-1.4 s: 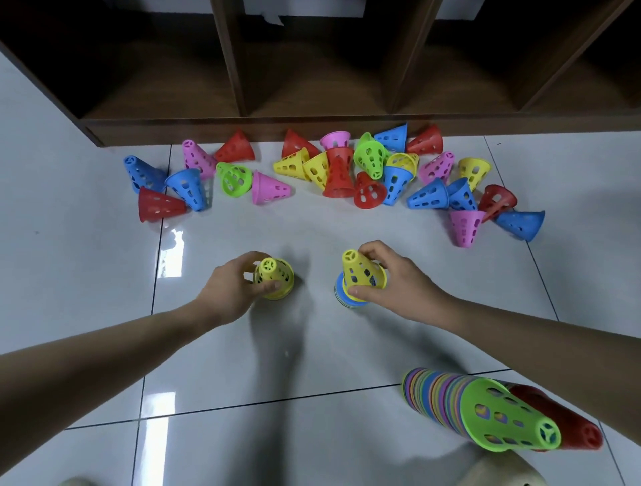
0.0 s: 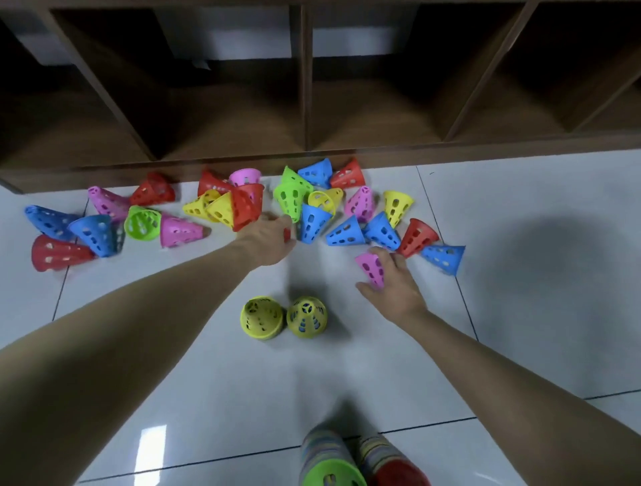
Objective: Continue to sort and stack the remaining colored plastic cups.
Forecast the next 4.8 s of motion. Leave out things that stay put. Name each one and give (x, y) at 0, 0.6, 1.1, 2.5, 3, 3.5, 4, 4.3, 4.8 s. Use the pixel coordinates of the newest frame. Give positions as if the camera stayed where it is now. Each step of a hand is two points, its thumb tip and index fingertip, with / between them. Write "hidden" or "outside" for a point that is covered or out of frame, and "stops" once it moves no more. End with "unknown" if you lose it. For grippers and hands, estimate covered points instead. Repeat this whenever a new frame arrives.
red plastic cup: (287, 233) (228, 261) (259, 317) (262, 316) (262, 316) hidden hidden hidden hidden
pink plastic cup: (371, 269) (364, 281) (325, 289) (305, 317) (305, 317) (305, 317) hidden hidden hidden
red plastic cup: (244, 216) (244, 216) (244, 216) (228, 264) (236, 283) (252, 312) (263, 319) stops
blue plastic cup: (346, 233) (346, 233) (346, 233) (344, 241) (350, 277) (348, 288) (302, 320) stops
left hand: (295, 240)/(288, 227) (239, 283)/(222, 265) (250, 337)/(254, 299) (230, 272)/(227, 253) (237, 290)/(237, 270) (249, 323)/(245, 298) (242, 303)/(258, 287) (258, 269)/(267, 265) (283, 231)/(295, 199)
right hand: (358, 285)/(372, 251) (354, 295)/(373, 275) (318, 314)/(337, 274) (347, 261)/(352, 227) (366, 285)/(363, 258) (343, 286)/(358, 280) (314, 327)/(320, 316) (345, 322)/(352, 311) (415, 296)/(434, 264)

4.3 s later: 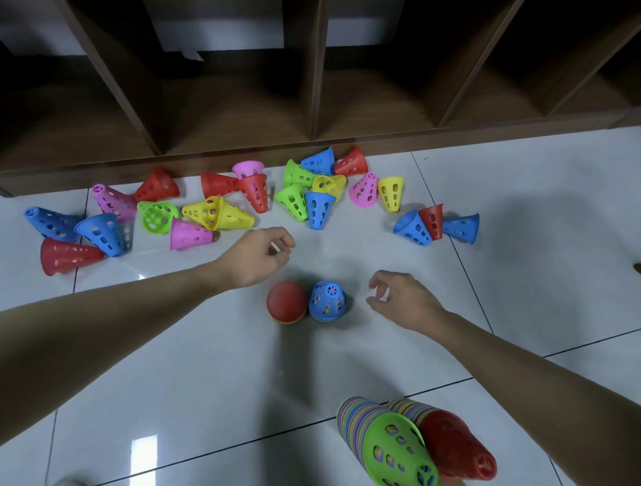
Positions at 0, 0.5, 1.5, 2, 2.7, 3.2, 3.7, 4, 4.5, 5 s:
blue plastic cup: (319, 208) (319, 208) (336, 228) (308, 248) (286, 289) (288, 303) stops
blue plastic cup: (413, 227) (413, 227) (413, 227) (395, 230) (338, 296) (328, 300) stops
red plastic cup: (433, 220) (433, 220) (433, 220) (433, 220) (433, 220) (433, 220) (433, 220) (433, 220) (408, 227) (331, 183)
blue plastic cup: (462, 227) (462, 227) (462, 227) (462, 227) (462, 227) (462, 227) (462, 227) (462, 227) (456, 238) (422, 207)
left hand: (285, 256)/(293, 251) (301, 219)/(310, 187) (337, 237)/(345, 199) (307, 262)/(305, 236) (297, 313)/(297, 283) (281, 266)/(280, 247) (332, 238)/(335, 203) (398, 243)/(423, 213) (400, 221)/(405, 214) (338, 203)/(342, 170)
right hand: (368, 299)/(372, 289) (428, 270)/(441, 241) (411, 245)/(424, 214) (389, 246)/(398, 244) (352, 290)/(353, 276) (404, 285)/(404, 288) (453, 266)/(456, 260) (477, 250)/(485, 232) (462, 247)/(469, 228) (415, 222)/(428, 207)

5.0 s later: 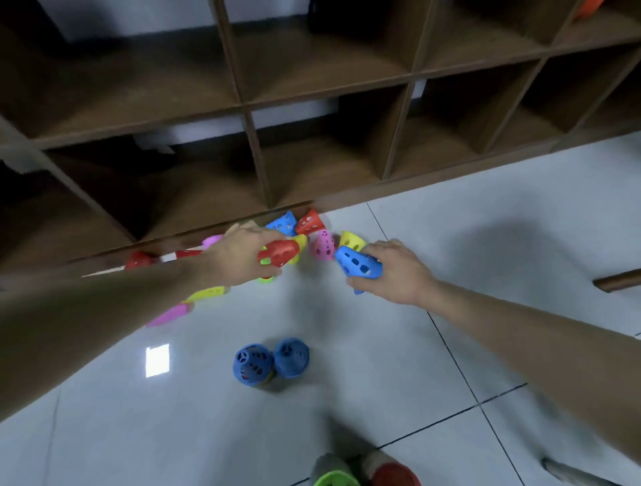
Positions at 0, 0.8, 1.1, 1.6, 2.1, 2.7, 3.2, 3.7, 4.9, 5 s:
red plastic cup: (279, 253) (250, 362) (251, 365) (251, 365) (251, 365) (251, 365) (251, 365) (251, 365) hidden hidden
blue plastic cup: (359, 265) (286, 332) (285, 342) (289, 356) (289, 356) (289, 356) (289, 356) (289, 356) hidden hidden
pink plastic cup: (170, 315) (170, 315) (170, 315) (170, 315) (170, 315) (166, 330) (180, 303) (239, 346) (267, 366) (267, 366)
green plastic cup: (257, 264) (257, 264) (257, 264) (257, 264) (257, 264) (255, 263) (257, 266) (286, 310) (291, 356) (291, 356)
left hand: (281, 272)/(284, 241) (236, 380)/(236, 344) (206, 365)/(209, 337) (129, 325)/(136, 298) (135, 327)/(140, 296) (159, 338)/(161, 317) (175, 314)/(171, 298) (224, 365)/(220, 336) (189, 305)/(190, 271) (198, 304)/(193, 270)
right hand: (348, 281)/(361, 265) (277, 355)/(284, 329) (273, 362)/(280, 332) (260, 304)/(274, 292) (263, 298)/(276, 290) (244, 273)/(265, 255) (246, 271)/(261, 259) (276, 321)/(285, 306) (290, 282)/(299, 268) (288, 276)/(295, 252)

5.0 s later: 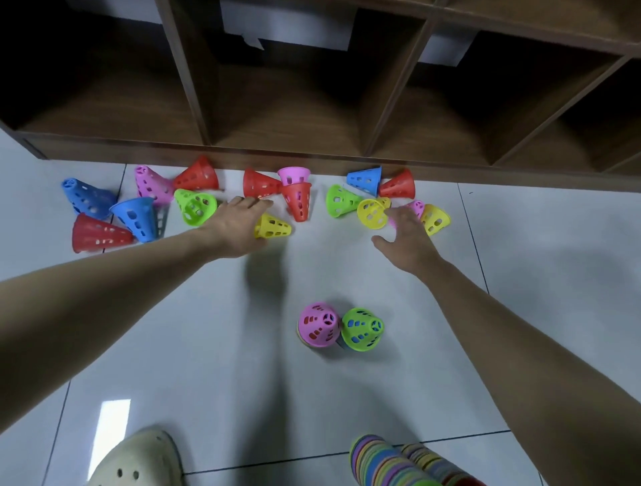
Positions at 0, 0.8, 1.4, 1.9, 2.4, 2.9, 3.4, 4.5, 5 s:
yellow plastic cup: (273, 226) (285, 254) (305, 257) (322, 307) (319, 325) stops
yellow plastic cup: (374, 212) (384, 272) (392, 295) (360, 332) stops
yellow plastic cup: (240, 214) (240, 214) (240, 214) (240, 214) (240, 214) (240, 214) (239, 254) (257, 256) (315, 300)
red plastic cup: (297, 200) (297, 200) (297, 200) (297, 200) (297, 200) (297, 200) (297, 200) (377, 226) (373, 326)
left hand: (267, 240)/(267, 199) (279, 270)/(271, 246) (305, 278)/(297, 257) (329, 336)/(320, 311) (278, 321)/(282, 288) (229, 276)/(230, 229) (234, 269)/(237, 239) (266, 269)/(262, 230) (316, 326)/(325, 286)
right hand: (375, 241)/(386, 216) (375, 270)/(385, 258) (387, 290)/(392, 269) (376, 334)/(381, 312) (370, 302)/(376, 291) (343, 256)/(348, 253) (297, 225)/(311, 207) (367, 234)/(379, 205) (368, 343)/(375, 317)

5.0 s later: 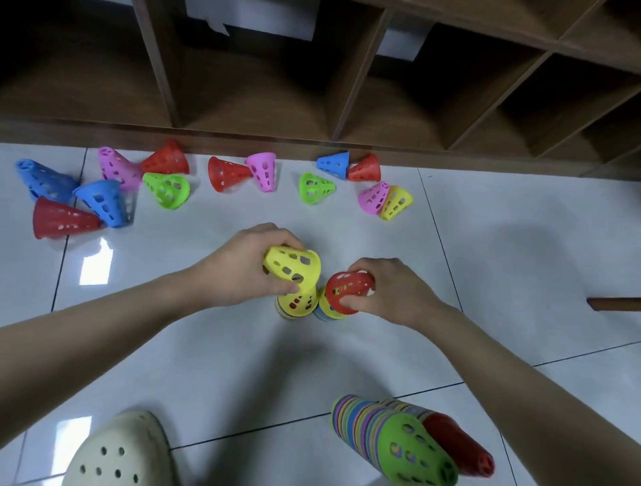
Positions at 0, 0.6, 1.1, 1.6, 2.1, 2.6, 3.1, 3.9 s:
yellow plastic cup: (293, 268) (298, 294) (299, 295) (299, 295) (299, 295) (299, 295) (299, 295) hidden
red plastic cup: (348, 291) (337, 300) (337, 300) (337, 300) (337, 300) (337, 300) hidden hidden
pink plastic cup: (262, 170) (262, 170) (262, 170) (274, 170) (269, 201) (275, 215) (297, 237) (301, 282)
pink plastic cup: (374, 198) (374, 198) (374, 198) (366, 209) (361, 210) (354, 270) (339, 298) (335, 297)
left hand: (296, 289)/(303, 252) (291, 308)/(304, 280) (254, 203)/(254, 166) (259, 195)/(268, 149) (248, 203)/(264, 195) (278, 234)/(268, 212) (312, 249)/(293, 240) (302, 291)/(301, 263)
right hand: (344, 303)/(349, 281) (343, 326)/(342, 275) (383, 203)/(390, 182) (374, 208)/(378, 194) (366, 207)/(373, 194) (363, 274)/(365, 257) (346, 308)/(342, 288) (343, 304)/(341, 286)

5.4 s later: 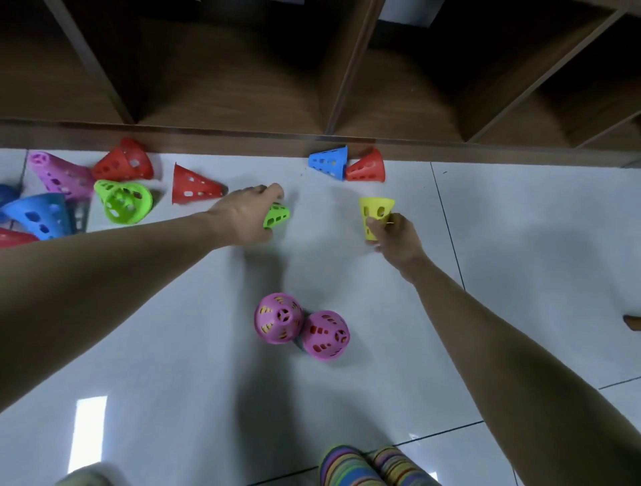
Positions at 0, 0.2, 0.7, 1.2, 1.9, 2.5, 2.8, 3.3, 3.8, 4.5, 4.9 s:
green plastic cup: (275, 214) (255, 228) (259, 262) (289, 305) (279, 318) (279, 318) (279, 318) (279, 318) (279, 318) hidden hidden
yellow plastic cup: (376, 214) (361, 221) (360, 299) (325, 337) stops
blue plastic cup: (330, 161) (330, 161) (330, 161) (330, 161) (330, 161) (330, 161) (337, 164) (324, 194) (282, 243) (278, 319) (276, 319)
red plastic cup: (367, 167) (367, 167) (367, 167) (367, 167) (367, 167) (367, 167) (368, 168) (358, 203) (371, 260) (389, 311) (351, 322)
left hand: (269, 231)/(276, 202) (250, 245)/(243, 217) (265, 293)/(260, 251) (300, 338)/(289, 294) (273, 252)/(268, 247) (317, 199)/(336, 158) (326, 186)/(348, 148) (320, 209)/(333, 186) (283, 263)/(287, 217) (287, 350)/(283, 310) (288, 349)/(278, 305)
right hand: (370, 217)/(376, 228) (365, 225)/(362, 240) (359, 309)/(360, 284) (314, 351)/(334, 340) (336, 311)/(339, 299) (377, 187)/(390, 165) (369, 186)/(372, 169) (370, 202)/(365, 200) (371, 276)/(381, 252) (380, 326)/(391, 303) (350, 332)/(358, 320)

